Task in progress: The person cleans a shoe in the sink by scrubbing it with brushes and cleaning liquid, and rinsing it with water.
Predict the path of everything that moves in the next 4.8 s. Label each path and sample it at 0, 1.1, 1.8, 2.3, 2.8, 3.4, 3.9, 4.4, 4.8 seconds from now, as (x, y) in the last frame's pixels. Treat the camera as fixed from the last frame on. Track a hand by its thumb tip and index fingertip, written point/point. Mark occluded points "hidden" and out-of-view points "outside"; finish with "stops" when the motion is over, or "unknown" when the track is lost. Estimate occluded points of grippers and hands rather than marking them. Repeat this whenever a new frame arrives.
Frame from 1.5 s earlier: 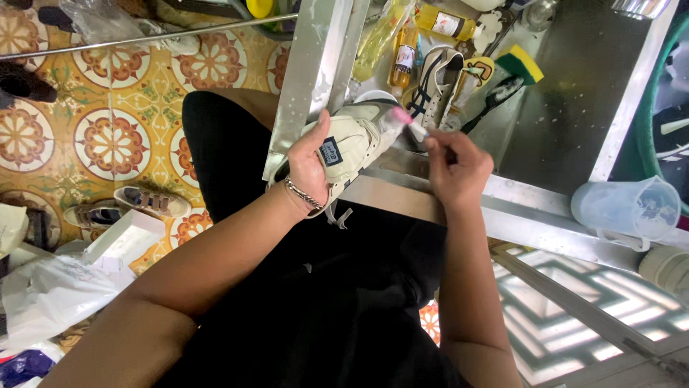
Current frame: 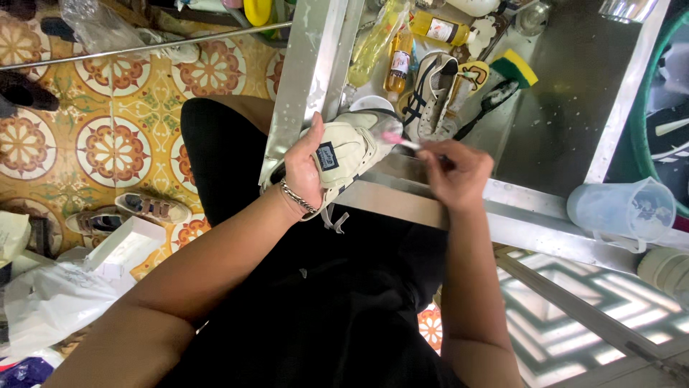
pink-headed toothbrush: (422, 149) (419, 151) (431, 139) (436, 141) (423, 147) (431, 138) (421, 148) (410, 156) (448, 121)
left hand: (318, 115)/(324, 148) (314, 109)/(329, 140) (316, 111)/(330, 141) (314, 111)/(335, 136) (317, 110)/(326, 143) (316, 111)/(338, 136) (314, 109)/(323, 144) (312, 109)/(327, 140) (303, 110)/(330, 136)
right hand: (418, 145)/(420, 150) (413, 147)/(419, 153) (425, 140)/(427, 144) (426, 140)/(428, 144) (415, 147)/(419, 149) (422, 141)/(426, 147) (413, 150)/(417, 153) (407, 153)/(412, 155) (443, 123)/(445, 126)

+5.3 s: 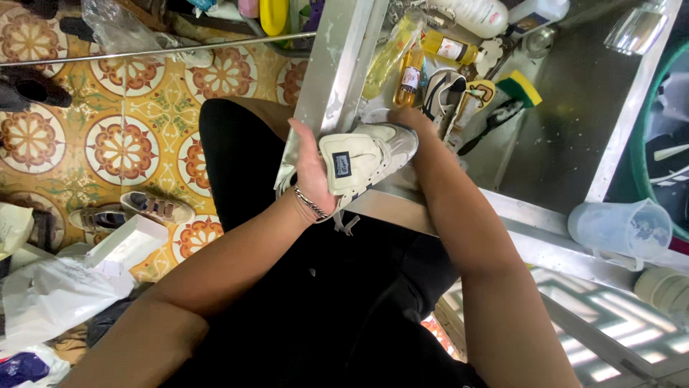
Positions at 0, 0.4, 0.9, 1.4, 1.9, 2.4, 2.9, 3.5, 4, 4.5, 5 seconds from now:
cream sneaker with navy stripes: (351, 162) (353, 166) (367, 158) (368, 159) (362, 161) (372, 162) (371, 162) (367, 152) (375, 151) stops
pink-headed toothbrush: (433, 124) (421, 120) (492, 138) (439, 167) (454, 166) (464, 165) (468, 164) (465, 156) (471, 160) (470, 154) (459, 148)
left hand: (288, 124)/(357, 120) (330, 148)/(380, 163) (397, 201)/(403, 180) (411, 202)/(413, 169) (399, 204)/(399, 186) (411, 211)/(411, 190) (406, 220)/(410, 185) (397, 186)/(404, 167) (402, 186)/(415, 164) stops
right hand: (394, 115)/(395, 120) (419, 130)/(415, 125) (495, 157)/(495, 140) (439, 163)/(448, 167) (450, 164)/(452, 172) (456, 168)/(461, 174) (454, 164)/(462, 169) (454, 162)/(461, 166) (457, 161)/(467, 167) (456, 156)/(464, 159) (452, 146)/(461, 150)

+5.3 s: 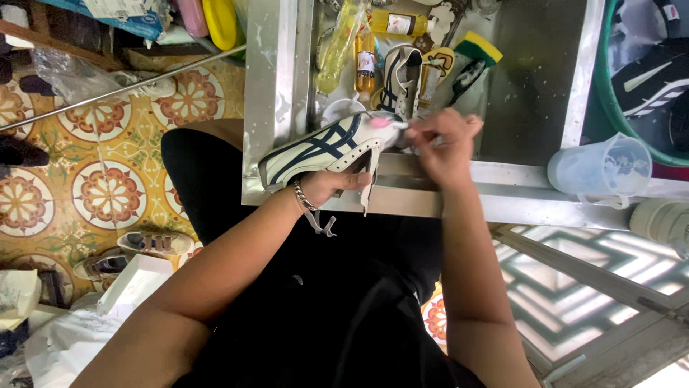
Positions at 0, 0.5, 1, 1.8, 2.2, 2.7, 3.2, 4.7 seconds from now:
cream sneaker with navy stripes: (328, 148) (329, 148) (333, 147) (331, 145) (337, 160) stops
pink-headed toothbrush: (411, 127) (402, 132) (421, 117) (413, 135) (423, 122) (419, 127) (405, 138) (418, 123)
left hand: (366, 180)/(378, 157) (370, 181)/(376, 160) (372, 186)/(375, 162) (350, 149)/(362, 146) (302, 134)/(329, 151) (295, 129)/(343, 138) (296, 124)/(334, 149) (301, 124)/(325, 150)
right hand: (401, 127)/(411, 131) (403, 126)/(411, 129) (416, 121)/(424, 124) (411, 130)/(419, 135) (411, 128)/(419, 129) (408, 132)/(413, 138) (409, 133)/(410, 138) (415, 122)/(419, 129)

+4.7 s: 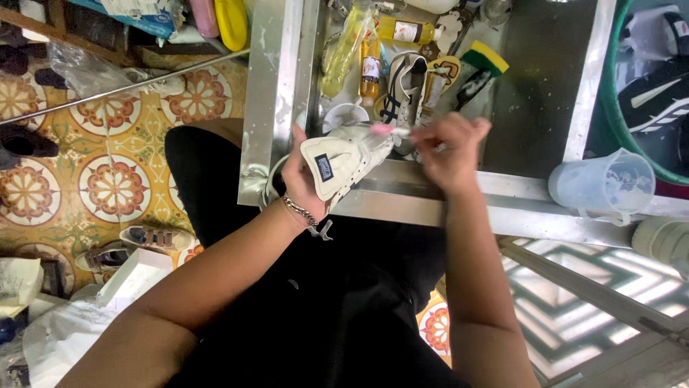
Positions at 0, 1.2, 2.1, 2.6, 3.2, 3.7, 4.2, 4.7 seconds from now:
cream sneaker with navy stripes: (334, 164) (302, 163) (308, 164) (308, 161) stops
pink-headed toothbrush: (413, 133) (397, 113) (388, 149) (392, 147) (405, 135) (404, 138) (393, 146) (387, 155)
left hand: (296, 130)/(320, 157) (256, 138)/(285, 163) (263, 133)/(289, 154) (264, 129)/(287, 154) (264, 130)/(294, 154) (266, 128)/(287, 152) (267, 125)/(285, 150) (267, 124)/(283, 149)
right hand: (410, 132)/(414, 139) (400, 120)/(399, 116) (385, 147)/(389, 146) (388, 150)/(391, 149) (397, 141)/(400, 143) (393, 146)/(398, 146) stops

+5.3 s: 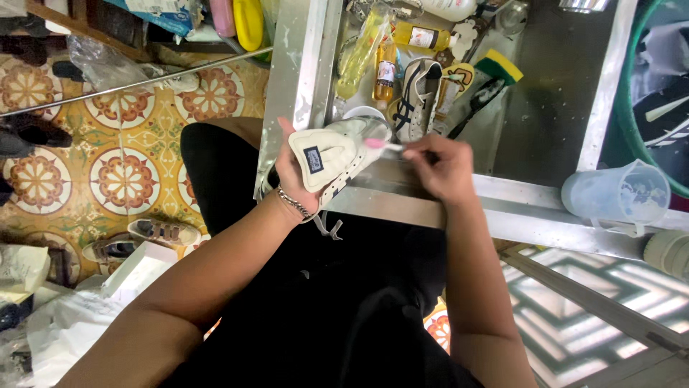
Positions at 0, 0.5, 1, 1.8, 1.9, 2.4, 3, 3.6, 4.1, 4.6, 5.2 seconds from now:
cream sneaker with navy stripes: (328, 157) (328, 159) (328, 159) (329, 158) (329, 158) (332, 163) (349, 150) (338, 151) (304, 162) (366, 166) (355, 173)
pink-headed toothbrush: (407, 150) (383, 163) (385, 160) (382, 165) (401, 152) (512, 113) (493, 116) (471, 121) stops
black scrubbing brush: (477, 106) (477, 106) (477, 106) (477, 106) (477, 106) (477, 106) (481, 107) (436, 117) (382, 128) (397, 148) (368, 145)
left hand: (286, 120)/(315, 148) (276, 125)/(317, 145) (275, 126)/(320, 148) (274, 124)/(326, 137) (273, 124)/(330, 133) (383, 153)/(373, 155) (370, 184)/(356, 180) (368, 192)/(356, 161) (332, 222)/(314, 188) (388, 224)/(385, 164) (392, 223)/(382, 194)
right hand: (402, 153)/(407, 154) (386, 159)/(391, 158) (384, 167)/(384, 166) (396, 153)/(398, 157) (403, 155)/(405, 155) (488, 129)/(492, 117) (473, 114)/(478, 113) (396, 138)/(398, 135) (397, 131)/(399, 129) (419, 153)/(427, 161) (378, 168)/(403, 150)

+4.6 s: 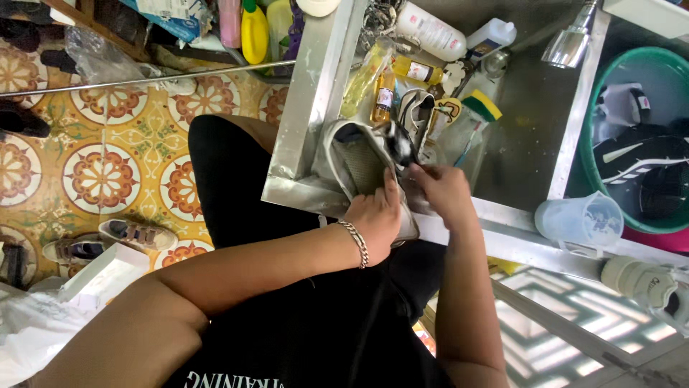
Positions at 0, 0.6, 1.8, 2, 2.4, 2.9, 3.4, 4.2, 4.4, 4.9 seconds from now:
cream sneaker with navy stripes: (371, 178) (360, 184) (381, 201) (381, 200) (383, 211) (383, 212) (380, 213) (380, 213) stops
black scrubbing brush: (410, 161) (390, 154) (401, 173) (394, 189) (395, 205) (398, 211) (394, 213) (383, 210) (382, 205) (372, 208)
left hand: (388, 233)/(389, 177) (391, 232)/(384, 204) (349, 208)/(353, 163) (354, 215)/(353, 153) (353, 218)/(368, 165) (346, 219)/(362, 177) stops
right hand: (417, 171)/(423, 179) (382, 180)/(404, 167) (408, 196)/(424, 183) (421, 210)/(427, 192) (421, 232)/(426, 230) (423, 229)/(417, 228) (416, 227)/(416, 226) (408, 220)/(399, 223) (410, 217)/(405, 214) (389, 213)/(389, 215)

